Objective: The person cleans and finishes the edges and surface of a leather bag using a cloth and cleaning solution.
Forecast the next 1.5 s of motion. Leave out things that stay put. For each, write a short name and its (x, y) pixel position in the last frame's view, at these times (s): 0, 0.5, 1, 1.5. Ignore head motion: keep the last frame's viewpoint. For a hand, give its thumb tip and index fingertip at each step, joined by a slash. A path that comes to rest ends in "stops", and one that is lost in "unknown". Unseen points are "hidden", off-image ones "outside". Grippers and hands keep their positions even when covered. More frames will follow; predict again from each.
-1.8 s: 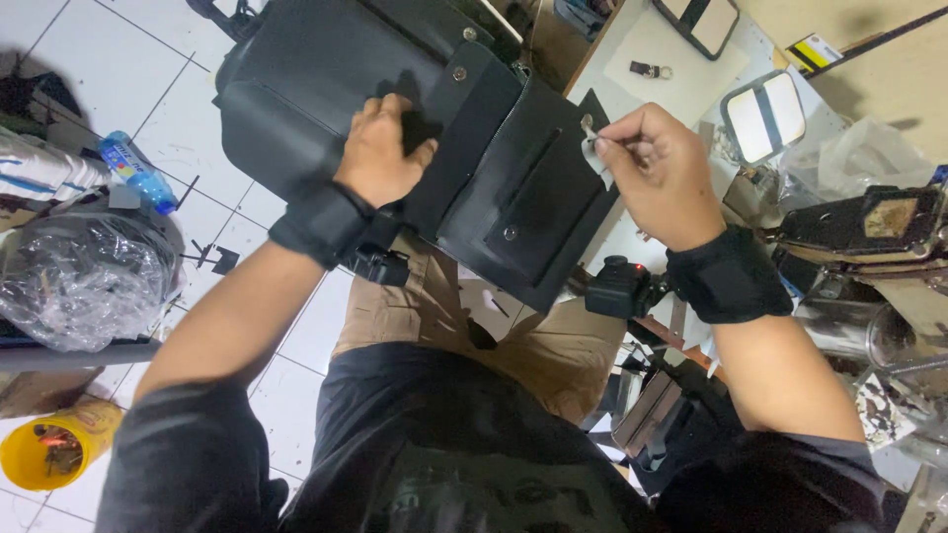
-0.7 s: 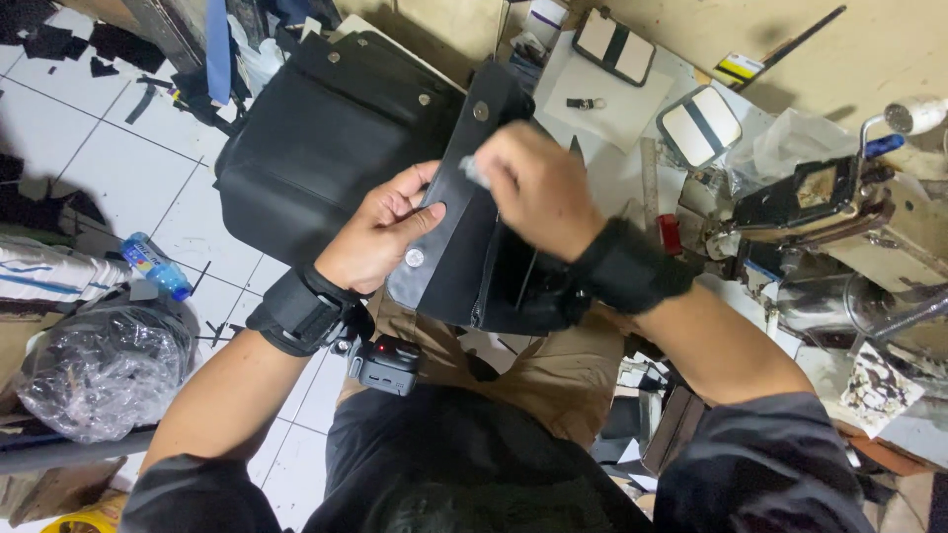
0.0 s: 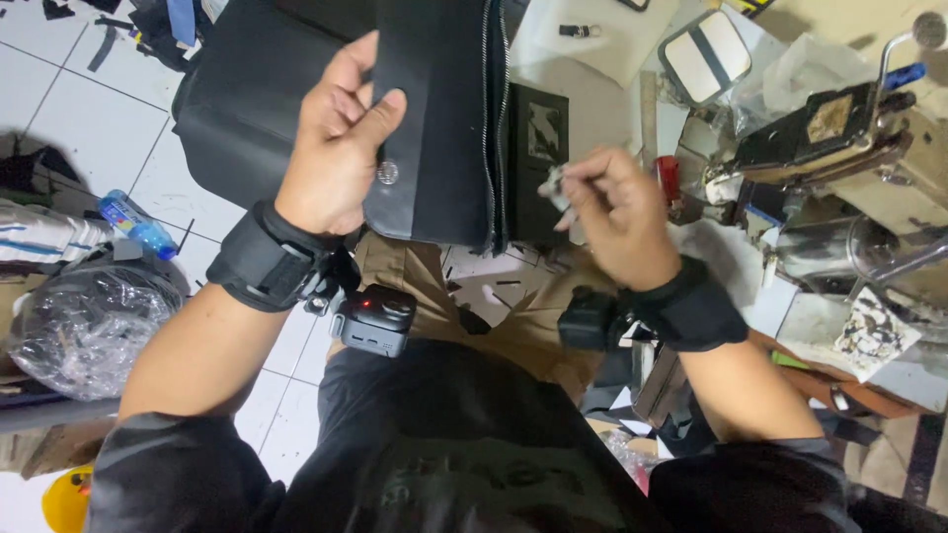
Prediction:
black leather zip pouch: (441, 130) (448, 125) (440, 109) (533, 106)
small white cloth: (557, 192) (518, 228) (562, 201) (631, 64)
left hand: (401, 97)/(399, 32) (370, 83)/outside (336, 95)/outside (416, 137)/(429, 116)
right hand: (565, 185)/(568, 177) (524, 217)/(524, 216) (576, 197)/(575, 191) (649, 41)/(661, 44)

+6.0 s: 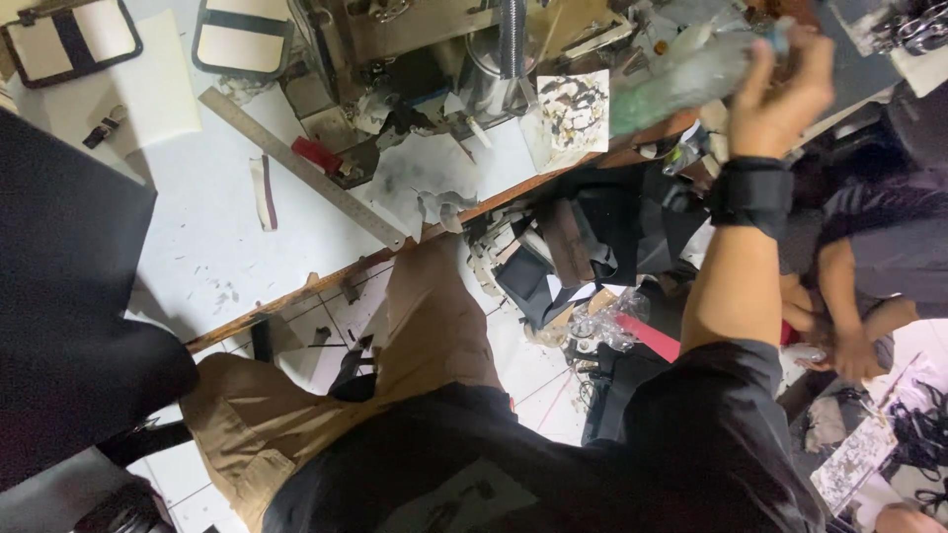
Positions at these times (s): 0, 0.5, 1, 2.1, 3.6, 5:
clear plastic bottle: (690, 80) (643, 52) (540, 75) stops
right hand: (768, 41)/(788, 37) (708, 9)/(716, 6) outside outside outside (6, 160)/(2, 153)

